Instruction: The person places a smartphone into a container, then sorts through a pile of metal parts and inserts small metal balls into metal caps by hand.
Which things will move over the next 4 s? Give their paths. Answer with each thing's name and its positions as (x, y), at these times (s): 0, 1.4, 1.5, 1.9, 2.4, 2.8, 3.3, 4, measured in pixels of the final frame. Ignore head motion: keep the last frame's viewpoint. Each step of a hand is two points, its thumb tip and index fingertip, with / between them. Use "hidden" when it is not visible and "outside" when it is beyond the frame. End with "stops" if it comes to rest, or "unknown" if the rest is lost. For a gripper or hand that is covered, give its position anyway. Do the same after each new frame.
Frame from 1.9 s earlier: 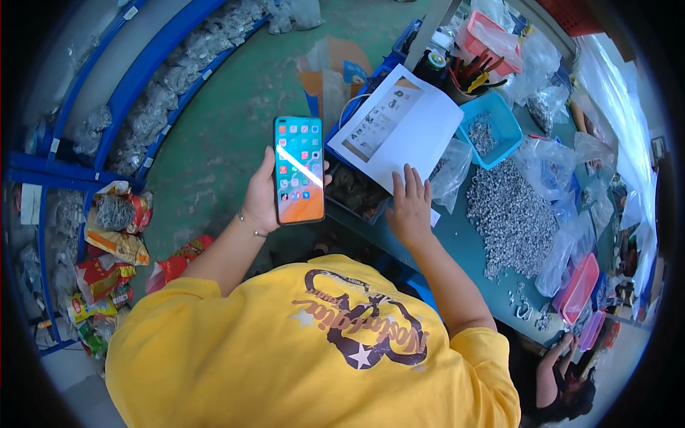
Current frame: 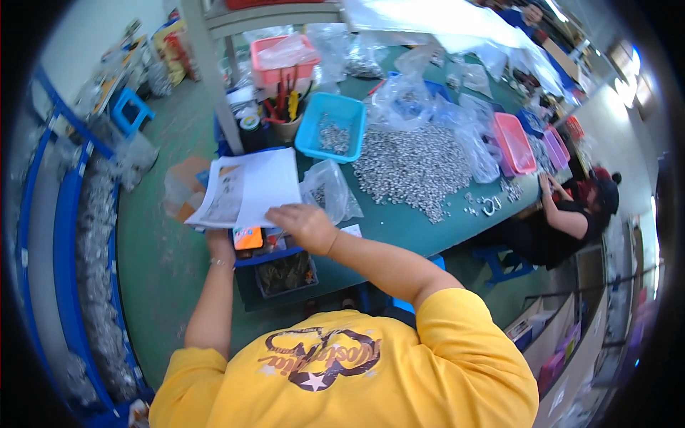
left hand: (207, 226)/(211, 218) (387, 232)/(388, 211) (385, 233)/(385, 212) unknown
right hand: (282, 228)/(262, 218) (462, 228)/(470, 239) (464, 227)/(473, 239) (467, 231)/(476, 243) (468, 232)/(476, 244) (468, 231)/(477, 244) (467, 230)/(474, 242) (449, 214)/(445, 204)

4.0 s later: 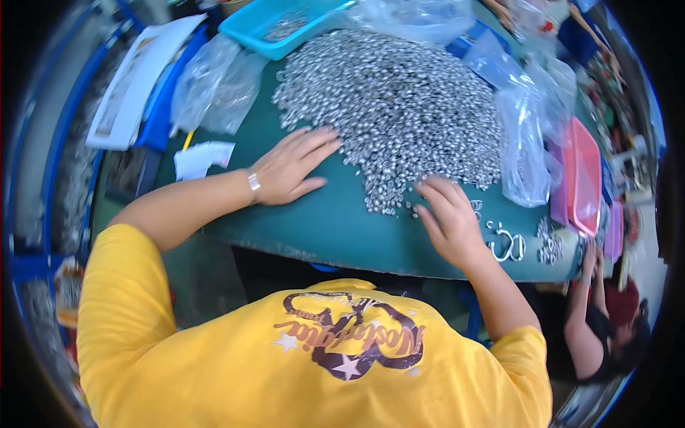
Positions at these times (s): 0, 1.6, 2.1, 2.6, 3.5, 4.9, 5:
left hand: (324, 181)/(340, 142) (371, 229)/(377, 189) (363, 224)/(370, 185) (373, 245)/(392, 221) (368, 231)/(373, 226) (350, 221)/(352, 216) (347, 223)/(351, 217)
right hand: (420, 211)/(423, 188) (398, 239)/(402, 212) (415, 189)/(415, 186) (439, 218)/(439, 209) (405, 222)/(403, 217) (387, 229)/(388, 223) (386, 230)/(385, 222)

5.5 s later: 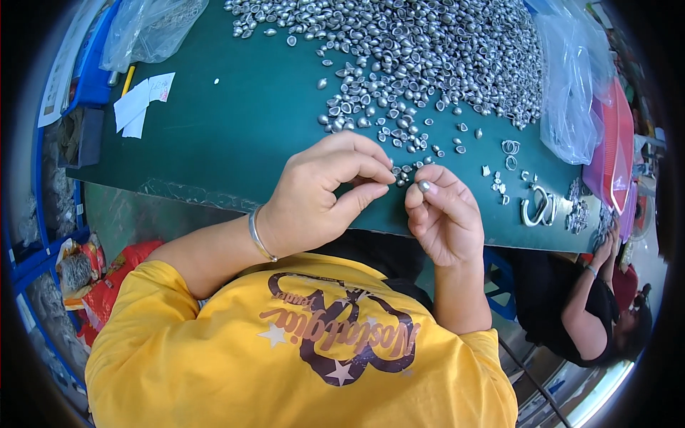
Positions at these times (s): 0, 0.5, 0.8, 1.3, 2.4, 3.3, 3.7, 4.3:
small silver metal cap: (390, 184) (405, 196) (399, 169) hidden hidden hidden hidden hidden
small silver metal cap: hidden hidden hidden hidden (391, 117) (425, 122) (380, 118) hidden
left hand: (380, 185)/(387, 177) (395, 196)/(407, 187) (386, 162)/(397, 158) (448, 114)/(454, 111) (374, 106)/(388, 105) (416, 118)/(417, 121) (361, 106)/(374, 105) (403, 121)/(404, 115)
right hand: (434, 180)/(421, 174) (443, 179)/(446, 174) (474, 154)/(474, 149) (508, 171)/(506, 162) (498, 158)/(490, 145) (453, 153)/(443, 145) (430, 128)/(425, 125) (482, 117)/(479, 104)

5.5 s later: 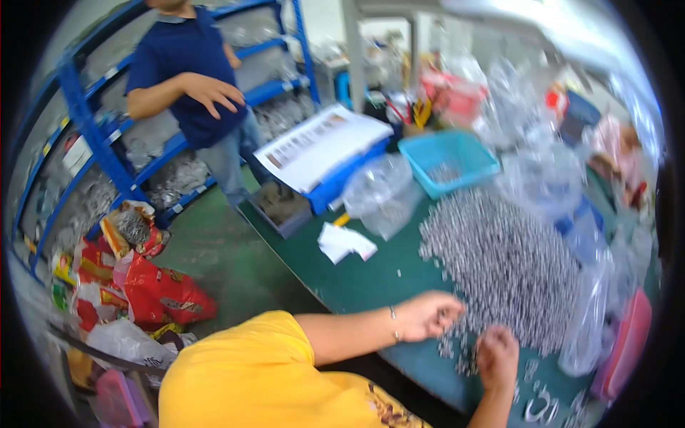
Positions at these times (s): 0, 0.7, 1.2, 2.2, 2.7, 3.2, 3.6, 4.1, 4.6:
small silver metal cap: hidden (485, 333) (496, 344) hidden hidden hidden hidden hidden hidden
left hand: (459, 304)/(458, 310) (441, 308)/(452, 308) (429, 298)/(436, 308) (442, 296)/(444, 288) (428, 308)/(433, 301) (436, 323)/(443, 322) (428, 308)/(436, 314) (444, 311)/(443, 308) (443, 299)/(442, 309)
right hand: (488, 335)/(490, 327) (493, 333)/(488, 324) (505, 330)/(499, 327) (468, 327)/(467, 323) (469, 318)/(469, 314) (464, 333)/(463, 322) (486, 333)/(482, 328) (465, 316)/(465, 313) (469, 328)/(468, 322)

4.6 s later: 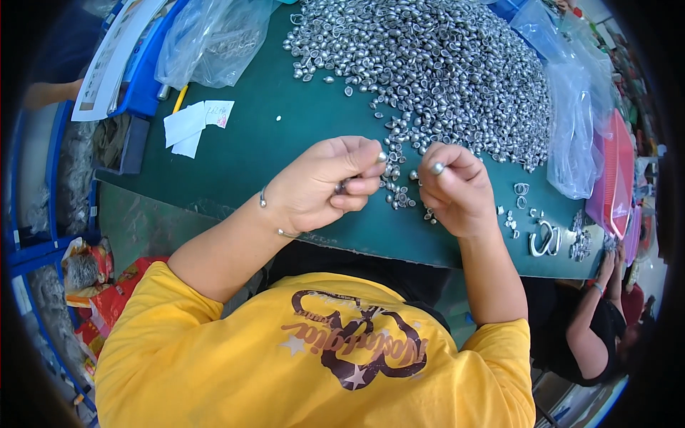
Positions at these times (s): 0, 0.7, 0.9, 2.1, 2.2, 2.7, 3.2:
small silver metal cap: (437, 168) (425, 148) (450, 142) hidden hidden hidden hidden
handful of silver metal caps: (342, 187) hidden hidden (367, 126) (365, 127) hidden hidden
left hand: (373, 143)/(379, 159) (382, 164)/(379, 161) (383, 160)/(374, 155) (351, 88)/(380, 77) (339, 92)/(375, 73) (445, 120)/(455, 100) (354, 82)/(370, 70)
right hand: (434, 178)/(428, 168) (430, 150)/(426, 149) (459, 147)/(453, 144) (465, 117)/(460, 106) (456, 117)/(452, 105) (455, 122)/(437, 97) (532, 49)/(518, 72)

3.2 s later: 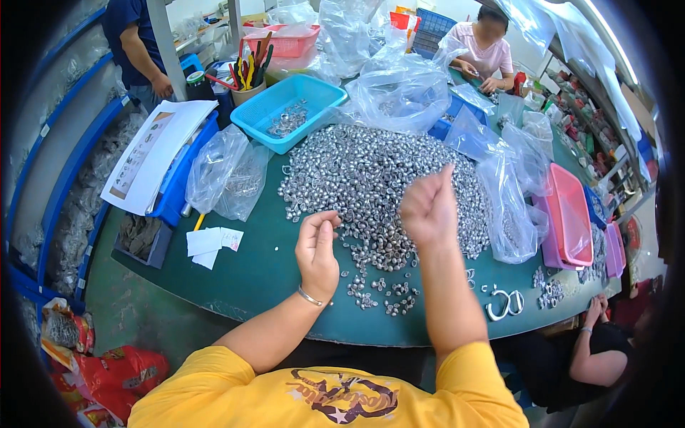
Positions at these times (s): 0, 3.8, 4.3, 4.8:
left hand: (324, 224)/(333, 215) (103, 348)/(101, 348) (356, 301)/(361, 293) (349, 297)/(353, 293)
right hand: (448, 166)/(435, 191) (391, 318)/(384, 303) (412, 276)/(412, 273) (399, 303)/(399, 299)

